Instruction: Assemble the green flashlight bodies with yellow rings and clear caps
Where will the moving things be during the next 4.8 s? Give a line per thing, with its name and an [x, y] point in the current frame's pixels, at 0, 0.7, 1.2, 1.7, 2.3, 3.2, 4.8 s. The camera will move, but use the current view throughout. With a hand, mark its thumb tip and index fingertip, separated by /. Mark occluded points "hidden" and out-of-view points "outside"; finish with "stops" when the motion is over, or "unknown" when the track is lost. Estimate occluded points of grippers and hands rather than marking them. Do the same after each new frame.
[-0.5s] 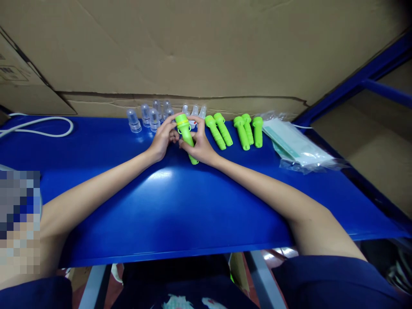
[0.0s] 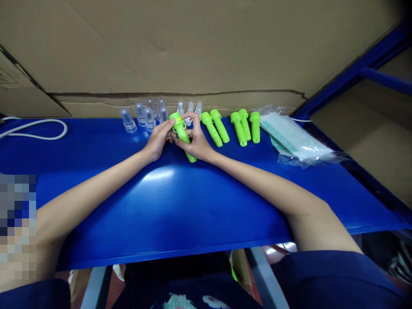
green flashlight body with yellow ring: [183, 136] [182, 129] stops
left hand: [177, 117]/[178, 127] [175, 116]/[173, 122] [176, 119]/[169, 122] [177, 116]/[172, 125] [179, 116]/[174, 128] [178, 119]/[178, 122] [175, 120]/[177, 129]
right hand: [171, 139]/[179, 121] [175, 133]/[180, 117] [176, 132]/[180, 118] [175, 131]/[181, 118] [176, 133]/[182, 118] [176, 135]/[178, 121] [174, 131]/[182, 116]

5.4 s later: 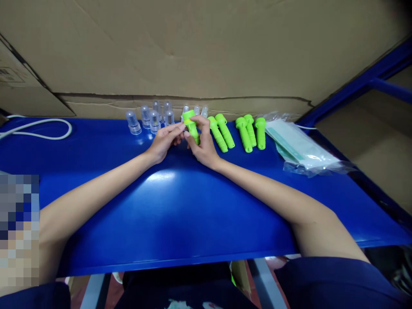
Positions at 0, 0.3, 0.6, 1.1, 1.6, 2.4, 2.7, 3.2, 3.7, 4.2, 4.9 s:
left hand: [186, 124]/[186, 130] [187, 123]/[187, 128] [187, 123]/[184, 133] [186, 122]/[184, 132] [183, 119]/[185, 129] [181, 109]/[177, 117] [178, 122]/[175, 119] [115, 172]/[111, 144] unknown

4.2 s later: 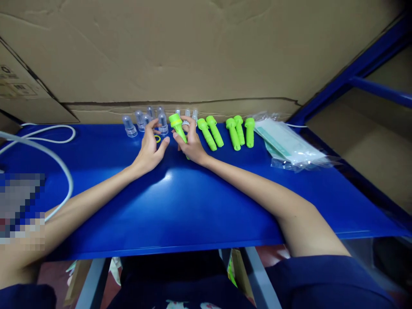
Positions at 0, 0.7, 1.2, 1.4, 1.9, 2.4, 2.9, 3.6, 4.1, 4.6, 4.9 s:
green flashlight body with yellow ring: [179, 130] [181, 132] [177, 133] [185, 121] [220, 125] [222, 128] [220, 131] stops
green flashlight body: [233, 134] [233, 134] [233, 134] [233, 134] [233, 134] [233, 134] [233, 134] [229, 135] [227, 132] [189, 145] [176, 147]
yellow ring: hidden hidden hidden hidden hidden hidden hidden hidden hidden [165, 124] [175, 123]
yellow ring: [157, 138] [157, 138] [157, 138] [157, 138] [157, 138] [157, 138] [158, 139] [158, 139] [162, 141] [165, 143] [165, 143]
left hand: [171, 138]/[161, 120] [180, 114]/[182, 124] [180, 115]/[182, 129] [176, 113]/[188, 129] [177, 112]/[189, 131] [185, 118]/[191, 136] [185, 135]/[183, 136] [158, 143]/[157, 136] [158, 143]/[158, 140] [163, 130]/[161, 130] [173, 126]/[173, 127]
right hand: [172, 132]/[179, 119] [175, 129]/[180, 117] [173, 129]/[181, 122] [179, 117]/[193, 105] [216, 120]/[223, 114] [220, 123]/[226, 119] [228, 119]/[233, 118] [226, 123]/[233, 129] [226, 118]/[235, 125] [189, 131]/[194, 132] [175, 132]/[180, 133]

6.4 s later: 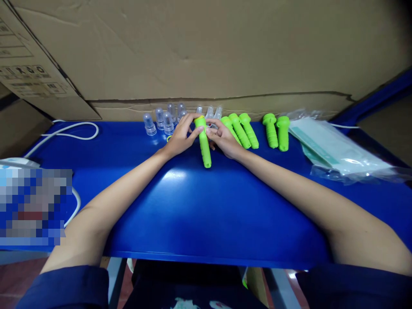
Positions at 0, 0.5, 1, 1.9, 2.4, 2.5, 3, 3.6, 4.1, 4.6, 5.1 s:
green flashlight body: [203, 142] [201, 145] [199, 146] [195, 151] [190, 150] [190, 150] [191, 151] [190, 151] stops
yellow ring: [200, 118] [201, 120] [205, 121] [203, 125] [199, 124] [200, 125] [201, 124] [197, 124] stops
left hand: [204, 126]/[204, 119] [202, 128]/[202, 120] [202, 128]/[204, 120] [201, 126]/[201, 125] [199, 124]/[198, 122] [198, 125]/[197, 123] [200, 125]/[199, 123] [197, 123]/[196, 122] [199, 123]/[195, 123] [198, 126]/[198, 119] [198, 125]/[194, 124]
right hand: [201, 132]/[200, 122] [200, 132]/[198, 119] [201, 130]/[208, 124] [200, 133]/[205, 127] [196, 137]/[199, 126] [196, 137]/[199, 126] [197, 137]/[203, 130] [196, 136]/[197, 125] stops

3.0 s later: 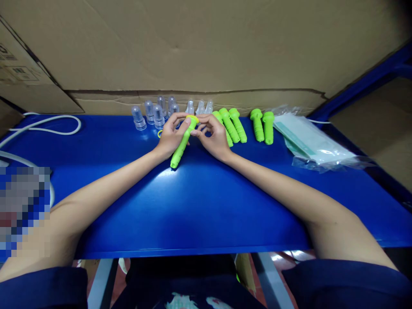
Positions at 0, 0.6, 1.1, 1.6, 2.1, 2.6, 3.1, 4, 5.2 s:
green flashlight body: [183, 143] [182, 142] [182, 144] [181, 144] [181, 144] [181, 142] [196, 140] stops
yellow ring: [192, 118] [188, 118] [186, 120] [186, 120] [187, 120] [182, 116] [190, 117] stops
left hand: [191, 119]/[190, 117] [188, 116]/[187, 116] [190, 117]/[186, 117] [189, 121]/[189, 113] [189, 120]/[185, 118] [188, 116]/[182, 114] [197, 122]/[189, 115] stops
right hand: [189, 131]/[195, 125] [188, 130]/[188, 120] [188, 134]/[185, 119] [191, 131]/[184, 117] [189, 132]/[185, 119] [180, 138]/[179, 115] [182, 139]/[189, 111] [185, 134]/[192, 110] [185, 138]/[192, 110]

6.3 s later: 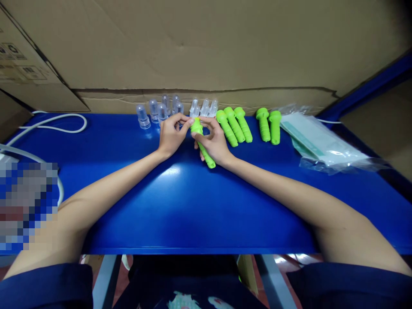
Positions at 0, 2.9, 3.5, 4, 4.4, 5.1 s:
green flashlight body: [203, 143] [202, 142] [204, 139] [203, 139] [203, 140] [190, 139]
right hand: [189, 131]/[197, 121] [189, 129]/[199, 120] [195, 124]/[204, 116] [195, 124]/[202, 118] [195, 122]/[200, 118] [190, 129]/[192, 116]

